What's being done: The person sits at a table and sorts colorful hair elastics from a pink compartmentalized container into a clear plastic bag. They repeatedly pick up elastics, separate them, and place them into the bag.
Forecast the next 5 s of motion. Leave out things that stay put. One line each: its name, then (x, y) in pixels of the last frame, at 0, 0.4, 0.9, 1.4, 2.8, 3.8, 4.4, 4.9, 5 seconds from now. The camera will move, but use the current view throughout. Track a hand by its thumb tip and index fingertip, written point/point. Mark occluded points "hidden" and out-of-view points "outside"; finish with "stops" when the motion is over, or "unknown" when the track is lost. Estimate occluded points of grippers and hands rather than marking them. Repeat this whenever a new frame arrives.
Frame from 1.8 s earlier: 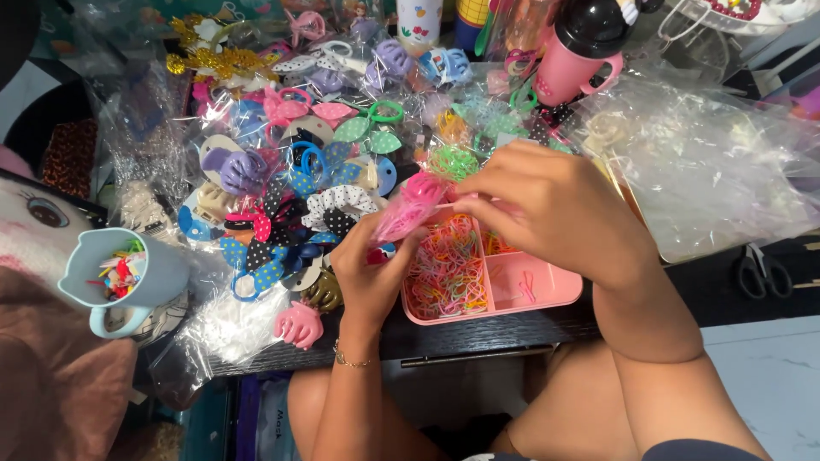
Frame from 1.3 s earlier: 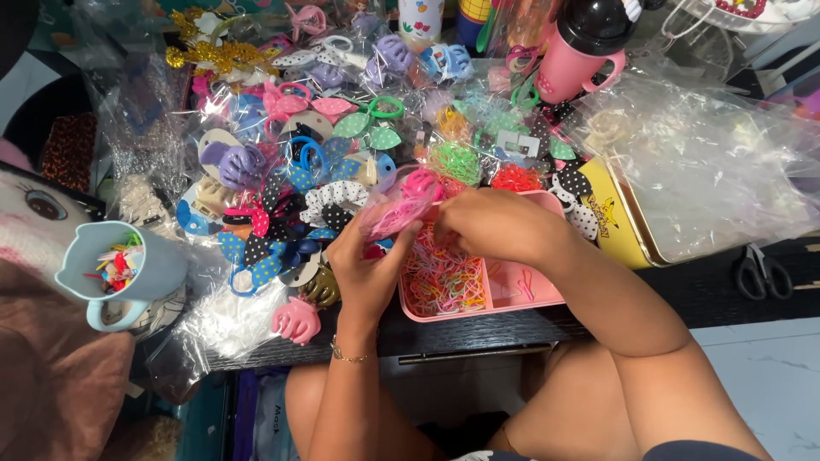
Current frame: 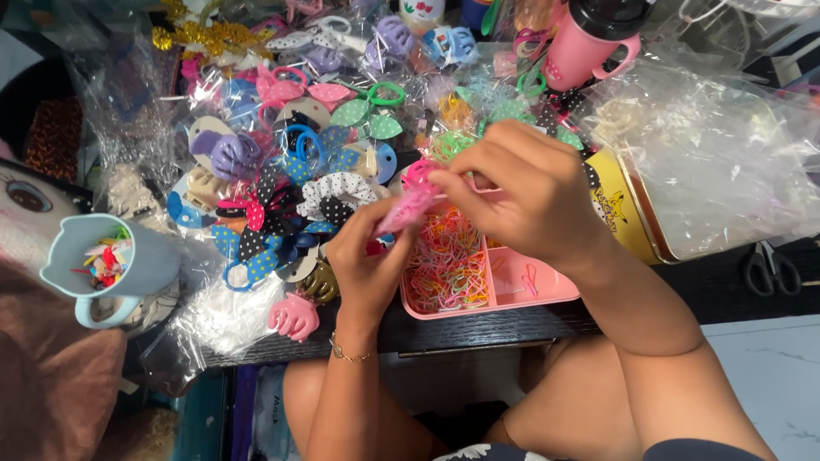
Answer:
clear plastic bag of bright pink elastics: (409, 207) (381, 202) (375, 206) (377, 203) (376, 202) (388, 200) (392, 197) (402, 195) (404, 200)
left hand: (417, 217)/(404, 208) (395, 205)/(378, 195) (394, 210)/(370, 193) (390, 207)/(377, 195) (382, 211)/(367, 188) (400, 212)/(373, 180) (410, 213)/(390, 188) (410, 217)/(391, 196) (410, 219)/(393, 199)
right hand: (427, 183)/(452, 184) (442, 182)/(448, 204) (450, 237)/(443, 243) (456, 217)/(435, 210) (447, 225)/(444, 223) (458, 212)/(447, 214) (455, 244)/(450, 238) (460, 259)/(451, 244) (461, 254)/(453, 244)

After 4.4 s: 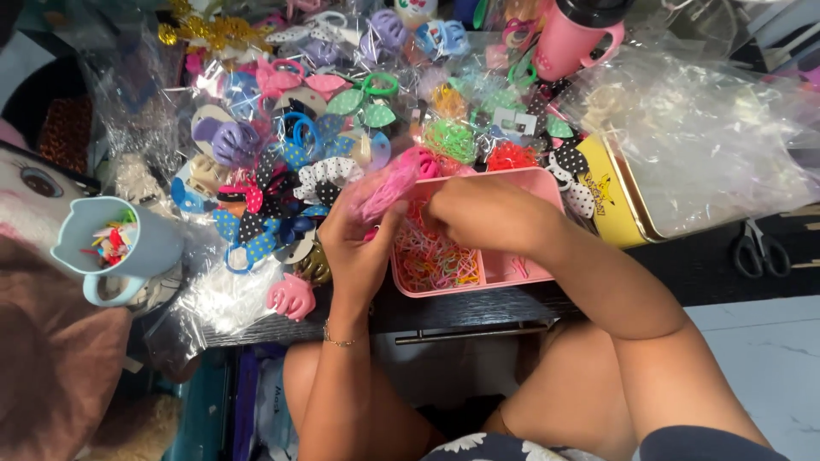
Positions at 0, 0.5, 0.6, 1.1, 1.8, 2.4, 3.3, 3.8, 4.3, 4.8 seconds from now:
clear plastic bag of bright pink elastics: (386, 187) (396, 184) (398, 189) (409, 197) (426, 210) (462, 239) (463, 229) (462, 228) (466, 228) (509, 153)
left hand: (403, 202)/(384, 179) (404, 207)/(385, 188) (404, 210)/(387, 190) (414, 210)/(400, 189) (437, 226)/(428, 205) (439, 220)/(447, 201) (444, 224)/(436, 190) (460, 240)/(440, 187) (466, 243)/(459, 206) (428, 214)/(414, 183)
right hand: (449, 235)/(444, 230) (454, 250)/(445, 236) (455, 245)/(447, 236) (469, 215)/(468, 214) (455, 194)/(464, 163) (475, 216)/(468, 199) (497, 215)/(483, 203) (466, 246)/(462, 196) (469, 240)/(464, 216) (505, 162)/(490, 138)

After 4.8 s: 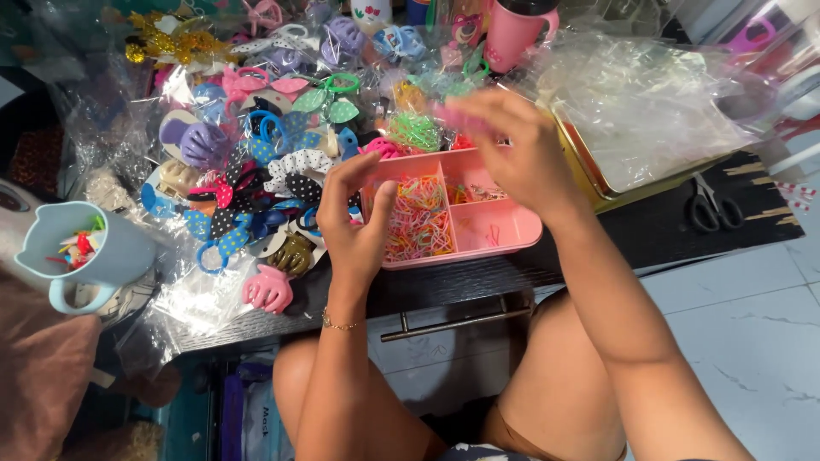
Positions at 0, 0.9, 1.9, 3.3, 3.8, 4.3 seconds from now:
clear plastic bag of bright pink elastics: (464, 120) (402, 120) stops
small clear plastic bag for pale pink elastics: hidden (453, 71) (366, 211) (379, 183) (398, 178) (414, 188)
left hand: (393, 182)/(377, 154) (403, 205)/(407, 190) (368, 215)/(322, 159) (363, 205)/(355, 182) (384, 197)/(387, 192) (432, 212)/(419, 173)
right hand: (461, 128)/(443, 105) (460, 89)/(461, 72) (388, 213)/(393, 201) (480, 144)/(483, 135) (457, 185)/(446, 131) (445, 160)/(444, 180)

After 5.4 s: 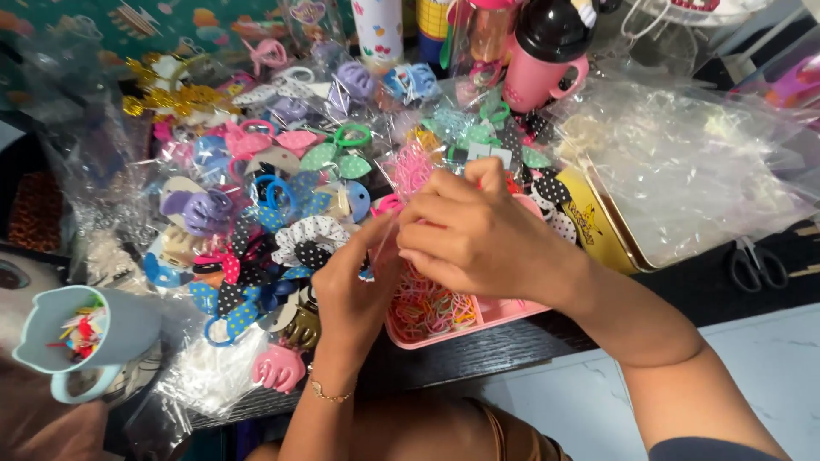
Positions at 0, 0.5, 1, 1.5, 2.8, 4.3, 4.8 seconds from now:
small clear plastic bag for pale pink elastics: (387, 243) (409, 239) (403, 243) (404, 240) (366, 237) stops
left hand: (388, 249)/(386, 220) (393, 253)/(392, 222) (404, 248)/(395, 222) (399, 249)/(395, 212) (387, 232)/(372, 211) stops
right hand: (400, 246)/(413, 252) (419, 270)/(395, 254) (424, 274)/(393, 261) (439, 266)/(405, 255) (414, 226)/(392, 222) (437, 239)/(442, 232) (442, 239)/(442, 237)

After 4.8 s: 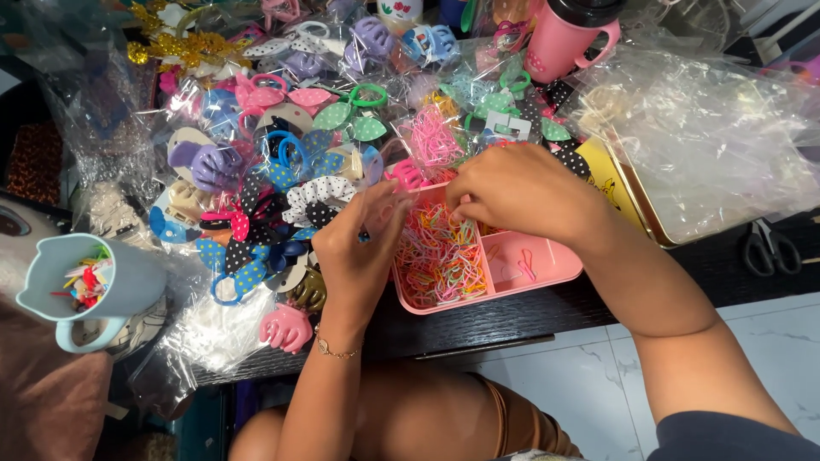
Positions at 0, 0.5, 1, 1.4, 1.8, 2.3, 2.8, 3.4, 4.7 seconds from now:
left hand: (406, 203)/(396, 181) (404, 202)/(396, 183) (411, 201)/(402, 193) (395, 201)/(385, 183) (397, 200)/(386, 181) (400, 201)/(390, 184) (400, 201)/(392, 183) (406, 208)/(401, 198) (407, 207)/(397, 188)
right hand: (462, 217)/(462, 216) (448, 204)/(446, 207) (430, 174)/(419, 185) (432, 204)/(452, 190) (447, 231)/(456, 224) (443, 220)/(448, 210) (452, 229)/(456, 225) (424, 173)/(438, 180) (441, 165)/(437, 172)

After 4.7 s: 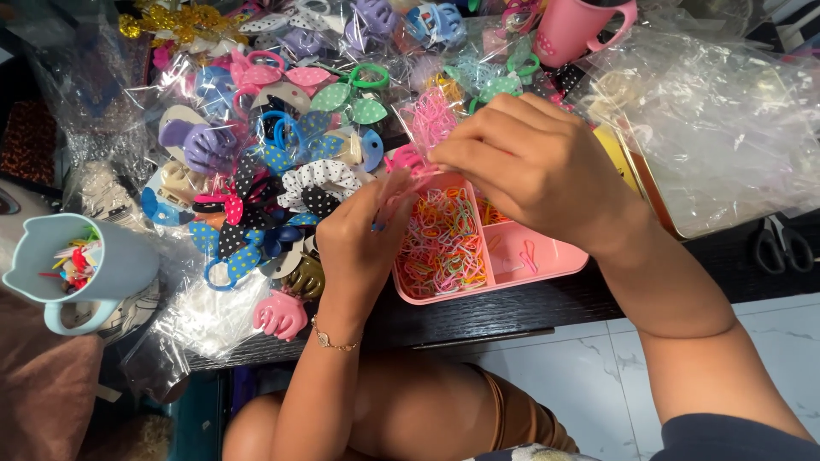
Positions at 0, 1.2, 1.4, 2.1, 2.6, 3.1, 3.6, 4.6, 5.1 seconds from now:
small clear plastic bag for pale pink elastics: (398, 192) (374, 190) (374, 190) (375, 194) (375, 194) (392, 196) (391, 195) (373, 192) (391, 197)
left hand: (412, 193)/(403, 173) (403, 185)/(381, 161) (405, 185)/(386, 163) (405, 184)/(387, 165) (405, 185)/(387, 165) (408, 191)/(402, 176) (410, 193)/(404, 176) (402, 186)/(382, 164) (415, 195)/(410, 177)
right hand: (450, 148)/(445, 155) (446, 239)/(449, 228) (448, 260)/(443, 246) (444, 242)/(441, 237) (446, 219)/(446, 223) (439, 158)/(430, 145) (431, 156)/(431, 142) (449, 244)/(446, 237) (432, 183)/(418, 173)

